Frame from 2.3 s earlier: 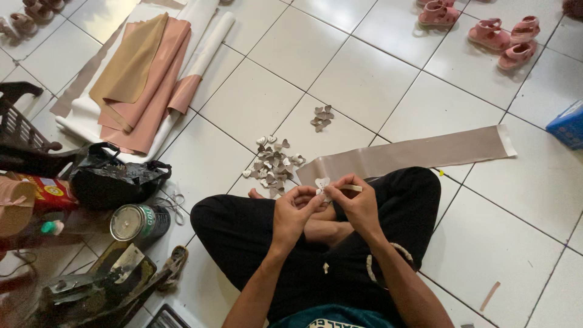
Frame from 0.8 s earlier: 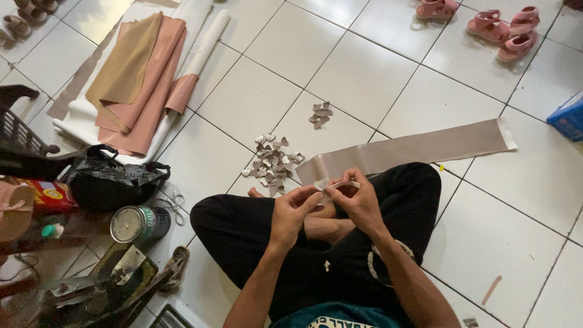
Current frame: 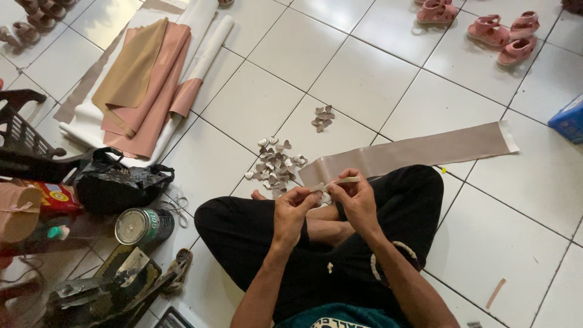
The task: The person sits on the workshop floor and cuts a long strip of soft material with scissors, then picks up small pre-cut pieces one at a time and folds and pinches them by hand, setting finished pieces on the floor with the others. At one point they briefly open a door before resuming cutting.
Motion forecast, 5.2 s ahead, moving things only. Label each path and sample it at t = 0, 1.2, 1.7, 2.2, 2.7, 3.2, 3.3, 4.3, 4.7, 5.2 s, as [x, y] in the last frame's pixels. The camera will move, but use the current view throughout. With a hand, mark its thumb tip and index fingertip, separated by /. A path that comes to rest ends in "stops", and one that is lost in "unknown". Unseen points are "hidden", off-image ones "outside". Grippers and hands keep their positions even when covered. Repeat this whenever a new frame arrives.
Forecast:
small bow-shaped cutout: [321, 191] [316, 185] [329, 177] [326, 195] [356, 189] [370, 169] [367, 165] [358, 182] stops
small bow-shaped cutout: hidden hidden hidden hidden hidden [299, 138] [306, 144] [331, 183] stops
thin taupe band: [345, 180] [327, 189] [347, 182] [333, 197] [338, 197] [347, 169] [343, 165] [345, 184] stops
left hand: [317, 195]/[318, 192] [317, 189]/[300, 168] [315, 189]/[298, 170] [315, 198]/[313, 198] [286, 145]/[282, 137] [299, 139]/[299, 134] [304, 148]/[305, 143] [327, 192]/[324, 183] stops
right hand: [332, 185]/[338, 176] [324, 188]/[331, 180] [338, 181]/[341, 174] [328, 207]/[327, 184] [350, 193]/[348, 191] [358, 170]/[357, 167] [354, 168]/[353, 165] [341, 183]/[344, 182] stops

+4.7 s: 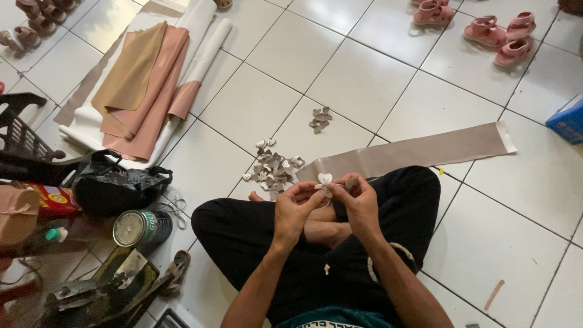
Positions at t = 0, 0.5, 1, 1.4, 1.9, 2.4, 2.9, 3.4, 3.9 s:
small bow-shaped cutout: [351, 183] [350, 184] [345, 184] [340, 181] [341, 180] [336, 177] [326, 182] stops
small bow-shaped cutout: [324, 184] [323, 184] [319, 189] [315, 188] [317, 189] [313, 190] [303, 183] [301, 181] [306, 183]
thin taupe band: [339, 185] [338, 185] [334, 189] [329, 187] [329, 184] [325, 182] [316, 183] stops
left hand: [321, 193]/[320, 185] [317, 193]/[320, 186] [314, 195]/[318, 190] [312, 192]/[313, 188] [314, 192]/[317, 186] [308, 193]/[310, 190] [305, 190]/[300, 179] [306, 185]/[296, 170] [308, 189]/[293, 164]
right hand: [334, 186]/[340, 182] [332, 186]/[340, 183] [327, 190]/[338, 189] [324, 190]/[332, 185] [323, 187]/[333, 180] [322, 186]/[328, 174] [314, 187]/[325, 176] [311, 189]/[323, 178] [316, 187]/[327, 179]

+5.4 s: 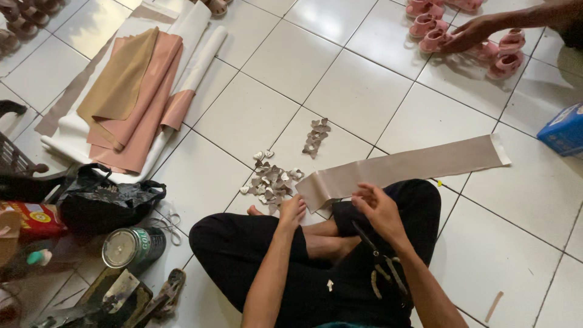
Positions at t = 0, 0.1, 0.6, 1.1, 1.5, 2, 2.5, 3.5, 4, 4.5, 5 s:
long taupe material strip: [404, 166] [405, 165] [414, 165] [422, 168] stops
large scissors with wrapped handles: [374, 251] [374, 251] [387, 261] [346, 236] [344, 227] stops
left hand: [306, 187]/[309, 191] [310, 185]/[311, 190] [317, 178]/[315, 172] [328, 182]/[324, 164] [331, 193]/[326, 173] [328, 201]/[323, 179] [327, 202]/[321, 181] [326, 204]/[322, 183] [325, 204]/[321, 183] [329, 206]/[321, 181] [332, 211]/[323, 181]
right hand: [356, 199]/[358, 186] [369, 223]/[370, 208] [389, 280]/[393, 255] [345, 243]/[339, 243] [338, 231]/[336, 243] [335, 234]/[334, 243] [334, 234]/[335, 246] [337, 234]/[333, 246] [337, 233]/[336, 247] [339, 234]/[339, 252] [337, 228]/[337, 246]

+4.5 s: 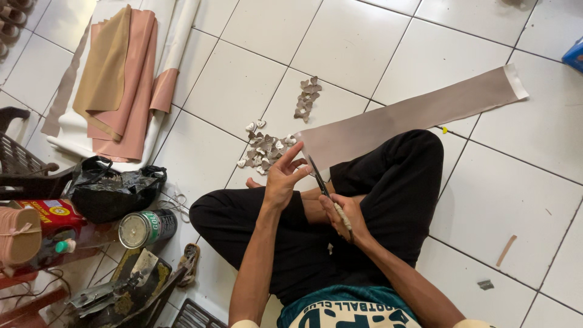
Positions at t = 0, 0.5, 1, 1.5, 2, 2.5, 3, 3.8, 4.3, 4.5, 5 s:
large scissors with wrapped handles: [326, 192] [324, 189] [324, 186] [323, 185] [319, 181] [317, 180] [319, 181] [376, 217] stops
thin taupe band: hidden hidden hidden hidden hidden hidden hidden [329, 204] [366, 186] [354, 183] [321, 164]
small bow-shaped cutout: hidden hidden hidden hidden hidden hidden hidden hidden hidden [268, 142] [290, 166]
left hand: [310, 170]/[303, 145] [313, 174]/[303, 144] [315, 176]/[299, 140] [316, 176]/[302, 138] [314, 181]/[297, 141] [314, 185]/[296, 144] [313, 188]/[296, 145] [325, 208]/[320, 172] [285, 138]/[282, 135] [276, 134]/[271, 134] [284, 168]/[287, 170]
right hand: [322, 197]/[327, 214] [320, 192]/[324, 209] [321, 189]/[321, 203] [321, 186]/[322, 201] [318, 185]/[320, 202] [316, 187]/[319, 204] [315, 184]/[317, 202] [333, 200]/[324, 184] [353, 185]/[350, 179] [343, 183]/[341, 178] [311, 162]/[310, 157]

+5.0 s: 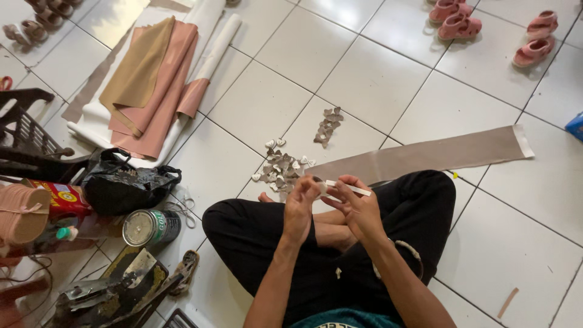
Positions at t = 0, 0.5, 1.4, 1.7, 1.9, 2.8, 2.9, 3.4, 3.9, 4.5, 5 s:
thin taupe band: [351, 188] [352, 191] [351, 189] [355, 193] [356, 193] [354, 190] [353, 191] [347, 192] [346, 188] [338, 185] [335, 189]
left hand: [314, 186]/[316, 189] [324, 200]/[321, 189] [320, 197]/[319, 189] [322, 197]/[320, 189] [323, 197]/[321, 190] [323, 198]/[326, 194] [323, 200]/[326, 194] [321, 199]/[322, 193] [319, 197]/[322, 189] [315, 195]/[314, 189] [316, 188]/[304, 175]
right hand: [342, 184]/[341, 180] [334, 189]/[337, 185] [333, 191]/[335, 177] [336, 191]/[338, 179] [337, 191]/[340, 181] [335, 192]/[349, 183] [334, 194]/[347, 183] [330, 198]/[339, 182] [331, 192]/[338, 176] [328, 192]/[340, 177] [323, 192]/[334, 178]

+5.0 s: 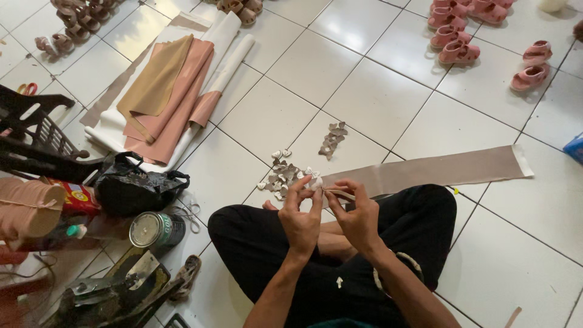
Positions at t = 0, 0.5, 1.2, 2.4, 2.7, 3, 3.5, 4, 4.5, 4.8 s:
thin taupe band: [339, 192] [343, 193] [338, 198] [370, 177] [358, 178] [358, 190] [358, 194] stops
small bow-shaped cutout: [317, 183] [321, 186] [333, 191] [389, 183] [380, 182] [373, 187] [372, 191] [372, 190] [371, 192] [367, 193]
small bow-shaped cutout: hidden hidden hidden [321, 167] [328, 178] [342, 188] [343, 191] [344, 191] [342, 194] [339, 196]
left hand: [321, 191]/[310, 178] [327, 193]/[315, 173] [322, 193]/[324, 190] [321, 170]/[320, 168] [326, 185]/[326, 180] [339, 197]/[335, 185] [339, 200]/[338, 193] stops
right hand: [327, 195]/[338, 182] [332, 193]/[343, 182] [346, 191]/[339, 185] [373, 184]/[372, 178] [362, 183]/[361, 179] [355, 189]/[352, 185] [354, 194]/[352, 190] [351, 194]/[354, 192] [350, 196]/[352, 195] [347, 199]/[349, 195]

